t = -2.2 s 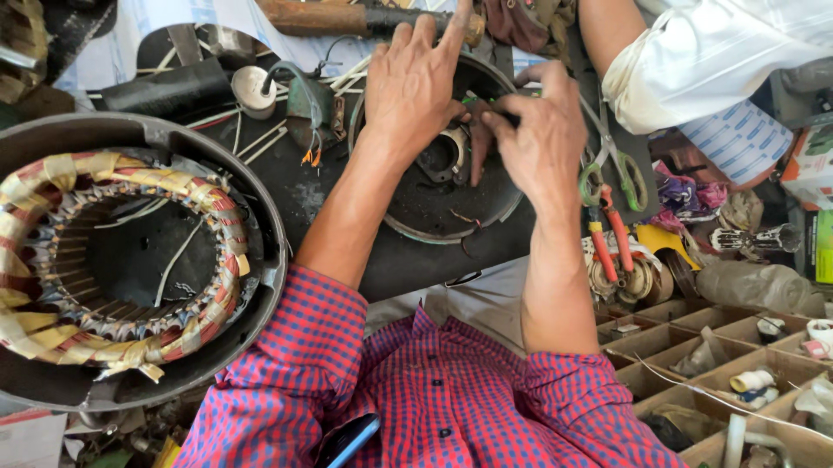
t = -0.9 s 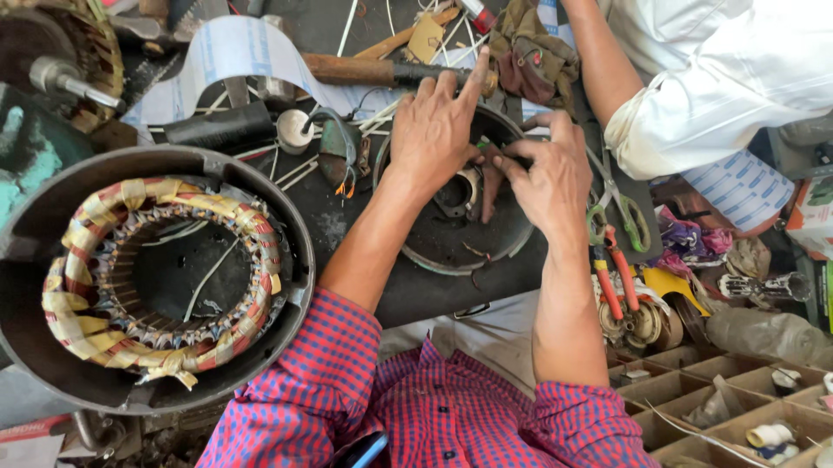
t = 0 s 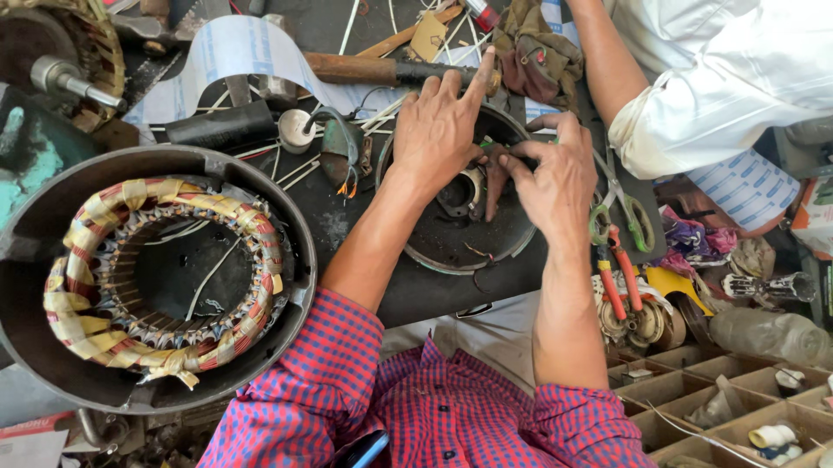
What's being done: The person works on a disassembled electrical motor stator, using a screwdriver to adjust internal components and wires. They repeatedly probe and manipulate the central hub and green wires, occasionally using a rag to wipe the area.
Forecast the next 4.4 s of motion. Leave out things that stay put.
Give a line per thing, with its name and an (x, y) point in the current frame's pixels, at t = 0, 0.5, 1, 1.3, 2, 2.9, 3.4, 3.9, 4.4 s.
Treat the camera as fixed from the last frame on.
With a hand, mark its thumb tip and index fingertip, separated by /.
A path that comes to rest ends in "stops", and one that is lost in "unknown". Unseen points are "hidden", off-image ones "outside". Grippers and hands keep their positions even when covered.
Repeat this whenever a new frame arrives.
round metal motor end cover with green wires: (458, 190) (458, 189) (458, 185) (457, 189) (457, 189) (462, 190) (462, 185) (467, 192) (488, 197)
folded brown sandpaper piece: (496, 181) (491, 182) (491, 180) (496, 179) (530, 159) (580, 219) (578, 226) (575, 234) (572, 243)
left hand: (475, 150)/(486, 43) (476, 152)/(487, 44) (475, 152)/(486, 43) (475, 151)/(485, 43) (477, 155)/(486, 45) (447, 115)/(441, 107) (443, 116)/(442, 102) (442, 117)/(442, 106) (475, 129)/(479, 117)
right hand: (502, 161)/(510, 153) (502, 161)/(512, 153) (500, 158)/(511, 149) (502, 160)/(510, 150) (540, 143)/(551, 138) (594, 207)/(610, 185) (553, 239)/(578, 202) (527, 249)/(576, 196) (543, 249)/(606, 209)

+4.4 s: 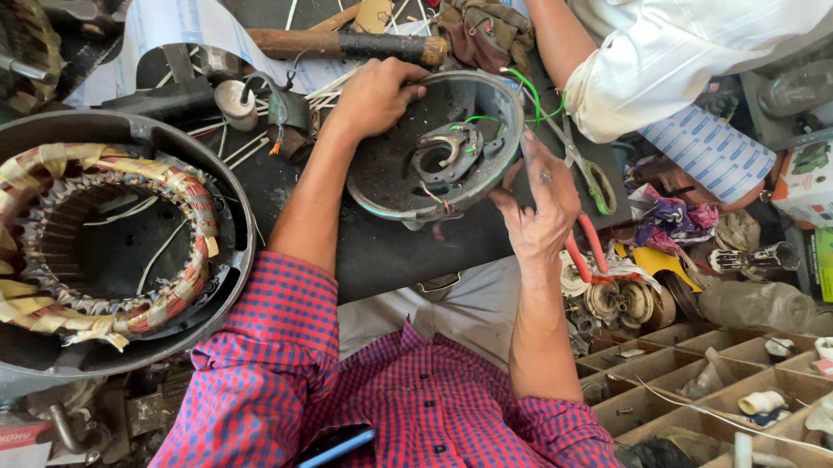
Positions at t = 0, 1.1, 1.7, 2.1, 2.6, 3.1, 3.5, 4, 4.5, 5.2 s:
round metal motor end cover with green wires: (436, 147) (447, 163) (446, 166) stops
short scrap of wire: (433, 196) (433, 196) (433, 196) (468, 217) (457, 236) (546, 221) hidden hidden hidden hidden
left hand: (422, 89)/(426, 78) (436, 98)/(433, 74) (438, 99)/(430, 74) (437, 98)/(428, 73) (436, 98)/(429, 72) (429, 103)/(423, 73) (434, 101)/(429, 71) (438, 102)/(433, 72) stops
right hand: (488, 188)/(533, 133) (539, 205)/(541, 175) (474, 242)/(476, 209) (472, 238)/(476, 225) (475, 250)/(474, 245) (565, 221)/(569, 219) (549, 165)/(547, 145) (492, 189)/(486, 163) (490, 180)/(486, 154) (490, 178)/(489, 155)

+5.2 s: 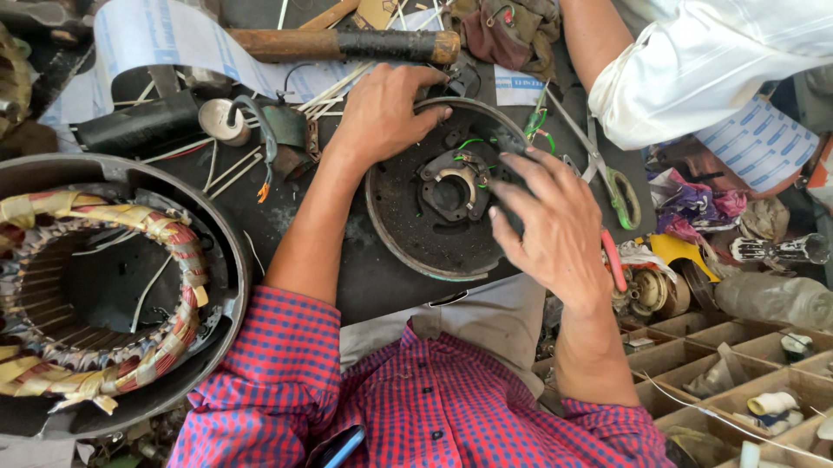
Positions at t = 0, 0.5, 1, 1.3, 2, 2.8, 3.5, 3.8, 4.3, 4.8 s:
right hand: (498, 211)/(498, 183) (455, 237)/(451, 194) (459, 208)/(440, 179) (461, 207)/(440, 183) (464, 201)/(437, 176) (467, 209)/(440, 175) (453, 246)/(473, 176) (418, 297)/(433, 193) (415, 290)/(425, 196) (412, 285)/(426, 201)

